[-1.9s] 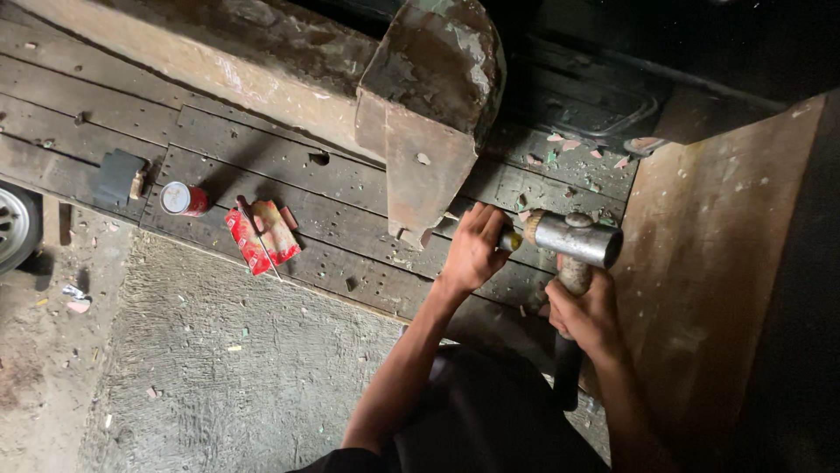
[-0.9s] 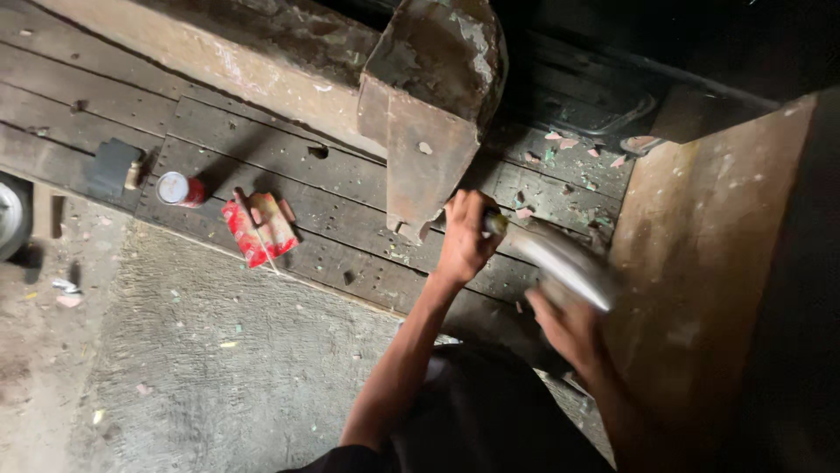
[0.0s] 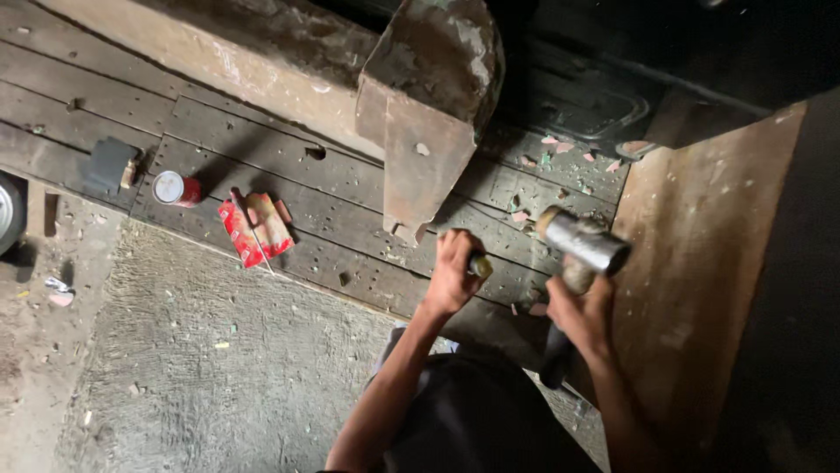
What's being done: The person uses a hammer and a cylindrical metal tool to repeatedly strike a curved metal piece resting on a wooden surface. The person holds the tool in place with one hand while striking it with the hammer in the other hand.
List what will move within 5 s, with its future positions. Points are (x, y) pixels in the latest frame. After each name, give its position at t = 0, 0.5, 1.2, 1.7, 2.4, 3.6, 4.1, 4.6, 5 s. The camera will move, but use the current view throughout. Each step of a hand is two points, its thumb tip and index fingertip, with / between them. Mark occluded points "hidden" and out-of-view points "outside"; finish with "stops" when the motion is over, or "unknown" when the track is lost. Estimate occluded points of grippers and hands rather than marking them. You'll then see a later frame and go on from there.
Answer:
steel-headed hammer with black grip: (581, 254) (583, 258) (564, 266) (582, 293) (636, 360) (563, 278) (556, 268) (585, 269) (540, 259)
yellow-handled chisel tool: (466, 256) (488, 241) (482, 231) (480, 224) (481, 227) (482, 225) (485, 216) (477, 209) (463, 233)
left hand: (487, 264)/(482, 247) (506, 256)/(508, 233) (497, 248)/(502, 224) (496, 232)/(498, 209) (496, 238)/(500, 217) (498, 231)/(498, 218) (501, 222)/(500, 207) (496, 213)/(492, 201) (482, 228)/(480, 212)
right hand: (549, 279)/(560, 273) (551, 282)/(560, 271) (534, 288)/(542, 275) (537, 303)/(547, 285) (569, 318)/(578, 295) (528, 286)/(537, 281) (523, 278)/(543, 263) (548, 286)/(563, 264) (513, 257)/(547, 242)

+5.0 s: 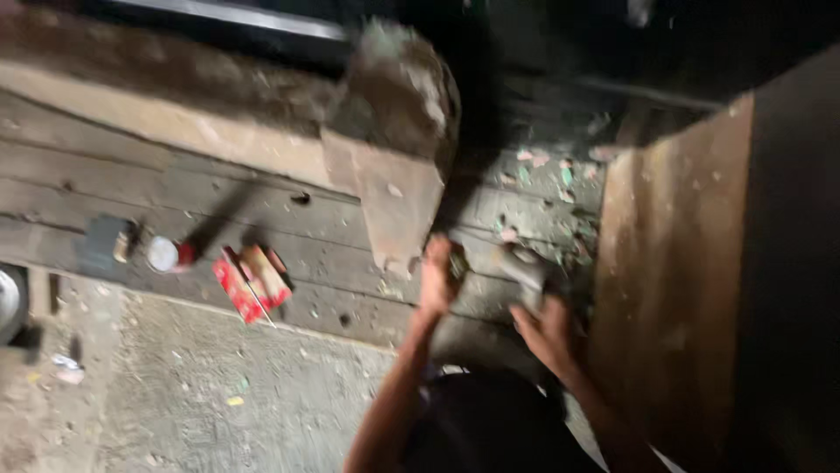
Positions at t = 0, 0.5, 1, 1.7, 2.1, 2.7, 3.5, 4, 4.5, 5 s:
steel-headed hammer with black grip: (528, 275) (553, 271) (548, 276) (555, 271) (549, 274) (512, 268) (558, 267) (543, 262) (537, 254) (574, 265)
yellow-handled chisel tool: (449, 259) (472, 250) (453, 249) (465, 255) (469, 251) (454, 246) (476, 241) (468, 236) (470, 234) (476, 262)
left hand: (468, 250)/(463, 237) (488, 252)/(488, 240) (473, 252)/(468, 241) (485, 264)/(483, 249) (487, 256)/(486, 242) (473, 246)/(470, 233) (496, 242)/(493, 231) (488, 241)/(485, 226) (483, 230)/(482, 213) (501, 269)/(496, 255)
right hand: (501, 276)/(532, 256) (530, 289)/(539, 272) (524, 300)/(532, 287) (527, 297)/(537, 294) (527, 299)/(538, 280) (497, 303)/(516, 289) (534, 297)/(540, 279) (518, 288)/(528, 280) (516, 281)/(535, 260) (545, 286)/(555, 274)

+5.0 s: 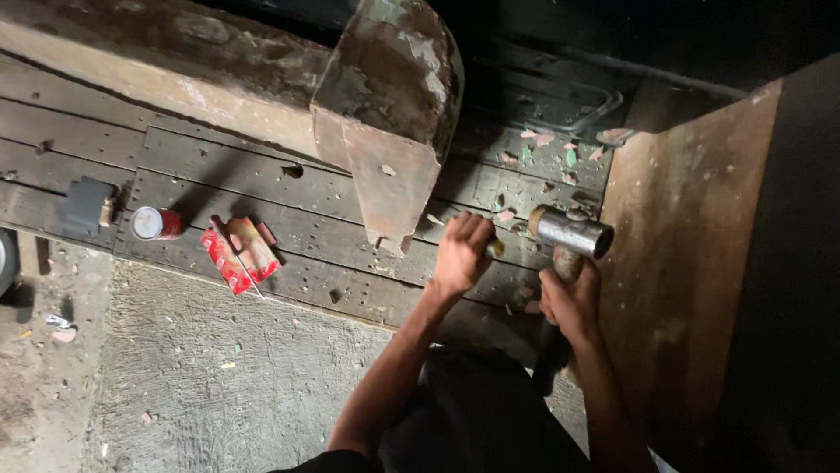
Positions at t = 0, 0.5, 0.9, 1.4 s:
steel-headed hammer with black grip: (570, 244) (555, 240) (687, 274) (617, 268)
yellow-handled chisel tool: (472, 238) (475, 227) (464, 232) (472, 218)
left hand: (497, 245)/(493, 232) (499, 229)/(493, 214) (483, 236)/(485, 223) (493, 223)/(491, 211)
right hand: (539, 264)/(550, 252) (530, 271)/(540, 259) (607, 280)/(632, 269) (568, 289)/(582, 279)

